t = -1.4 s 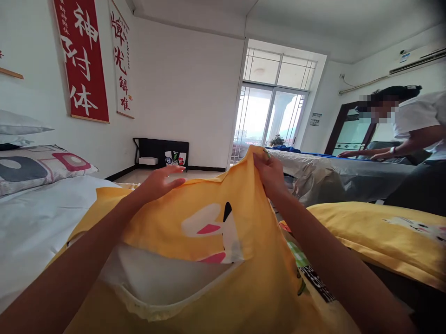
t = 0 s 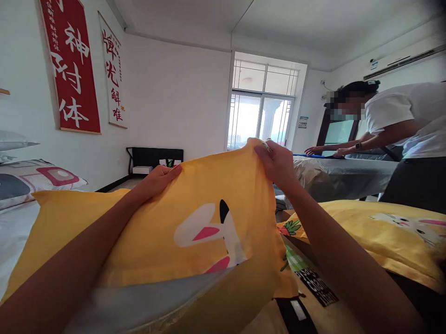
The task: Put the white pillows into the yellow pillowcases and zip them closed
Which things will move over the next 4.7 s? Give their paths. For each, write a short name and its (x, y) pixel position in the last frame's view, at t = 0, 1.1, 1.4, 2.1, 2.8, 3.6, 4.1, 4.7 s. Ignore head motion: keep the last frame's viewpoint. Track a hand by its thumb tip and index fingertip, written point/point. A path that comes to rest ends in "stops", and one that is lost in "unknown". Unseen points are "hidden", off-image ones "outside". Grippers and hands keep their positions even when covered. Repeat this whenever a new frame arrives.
yellow rabbit-print pillowcase: (174, 241) (203, 256) (211, 256) (211, 257) (207, 253) (197, 249) (191, 248) (188, 249)
white pillow: (146, 302) (155, 306) (158, 291) (172, 288) (172, 277) (169, 271) (167, 282) (162, 280)
left hand: (183, 168)/(172, 187) (246, 142)/(243, 154) (233, 143)/(224, 151) (235, 150)/(222, 159) (237, 153)/(228, 162) (234, 158)/(226, 167) (237, 153)/(229, 161) (232, 156)/(227, 163)
right hand: (255, 147)/(269, 158) (252, 140)/(252, 141) (257, 199)/(254, 202) (255, 216)/(255, 222) (285, 220)/(288, 230) (261, 217)/(259, 222) (241, 211)/(239, 218) (254, 211)/(252, 219)

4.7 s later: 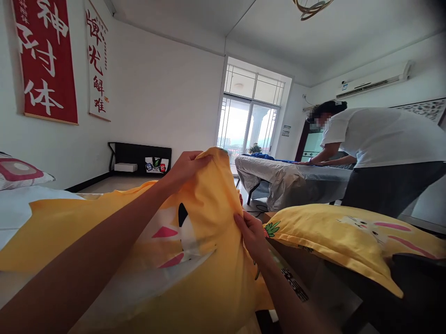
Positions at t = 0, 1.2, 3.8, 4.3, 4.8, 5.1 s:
yellow rabbit-print pillowcase: (160, 255) (164, 268) (118, 272) (117, 277) (127, 278) (127, 281)
white pillow: (125, 292) (134, 295) (98, 249) (111, 243) (92, 245) (93, 245)
left hand: (214, 157)/(209, 164) (228, 174)/(220, 182) unknown
right hand: (234, 214)/(231, 222) (229, 232)/(224, 223) (194, 224)/(196, 227) (193, 237)/(193, 234) (195, 233)/(196, 235) (202, 238)/(203, 244)

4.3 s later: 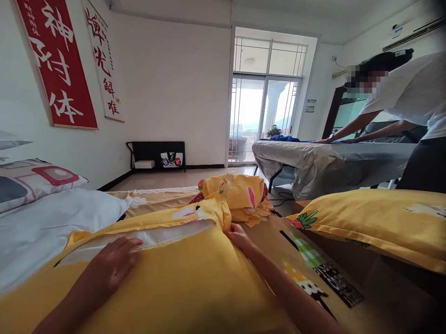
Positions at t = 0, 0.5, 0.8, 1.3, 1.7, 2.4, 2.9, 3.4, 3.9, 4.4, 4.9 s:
yellow rabbit-print pillowcase: (153, 274) (162, 273) (162, 276) (163, 273) (165, 269) (171, 260) (168, 263) (165, 273) (145, 285) (151, 287) (152, 287)
white pillow: (143, 241) (126, 243) (127, 243) (126, 240) (128, 240) (126, 241) (126, 242) (120, 245) (109, 253) (115, 253) (117, 253)
left hand: (135, 253)/(139, 246) (168, 246)/(170, 240) (169, 242)/(172, 242) (163, 242)/(163, 249) (205, 231)/(206, 238) (203, 231)/(196, 238) (200, 229)/(192, 238) (177, 249)/(159, 256) (171, 248)/(158, 263) (177, 252)/(165, 263) (177, 252)/(165, 263)
right hand: (220, 232)/(219, 229) (222, 227)/(222, 229) (229, 232)/(231, 238) (234, 231)/(240, 242) (240, 229)/(242, 238) (236, 230)/(241, 239) (238, 255)/(235, 254) (246, 266)/(244, 269) (230, 252)/(230, 251) (267, 284)/(275, 288) (262, 284)/(258, 277)

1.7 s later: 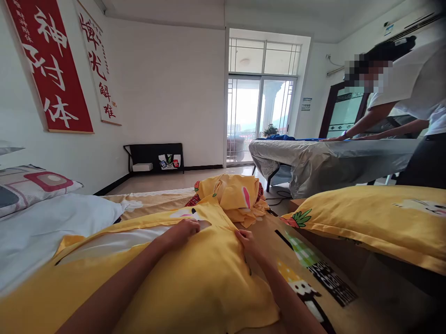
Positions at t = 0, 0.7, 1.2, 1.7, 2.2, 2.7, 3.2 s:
yellow rabbit-print pillowcase: (157, 274) (163, 264) (159, 268) (156, 278) (135, 291) (141, 292) (143, 293)
white pillow: (118, 245) (117, 246) (116, 247) (110, 250) (98, 258) (105, 258) (107, 259)
left hand: (198, 233)/(199, 240) (196, 233)/(189, 241) (192, 232)/(184, 241) (168, 253)/(150, 261) (162, 252)/(149, 268) (168, 256)/(156, 268) (168, 255)/(156, 268)
right hand: (235, 231)/(236, 239) (230, 231)/(235, 240) (231, 257)/(230, 256) (239, 268)/(238, 272) (224, 254)/(225, 253) (262, 286)/(270, 290) (257, 286)/(253, 279)

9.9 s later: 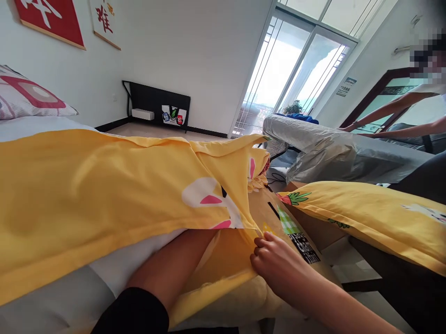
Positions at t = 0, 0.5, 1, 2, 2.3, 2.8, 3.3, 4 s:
yellow rabbit-print pillowcase: (139, 204) (139, 198) (135, 194) (129, 196) (127, 196) (127, 193) (132, 196) (124, 187)
white pillow: hidden hidden (75, 253) hidden hidden hidden (104, 250) (104, 238)
right hand: (259, 265)/(260, 271) (253, 260)/(253, 267) (254, 263)/(256, 271) (243, 257)/(248, 270) (244, 272)/(249, 283) (234, 284)/(232, 278) (248, 265)/(234, 256) (220, 221)/(220, 222)

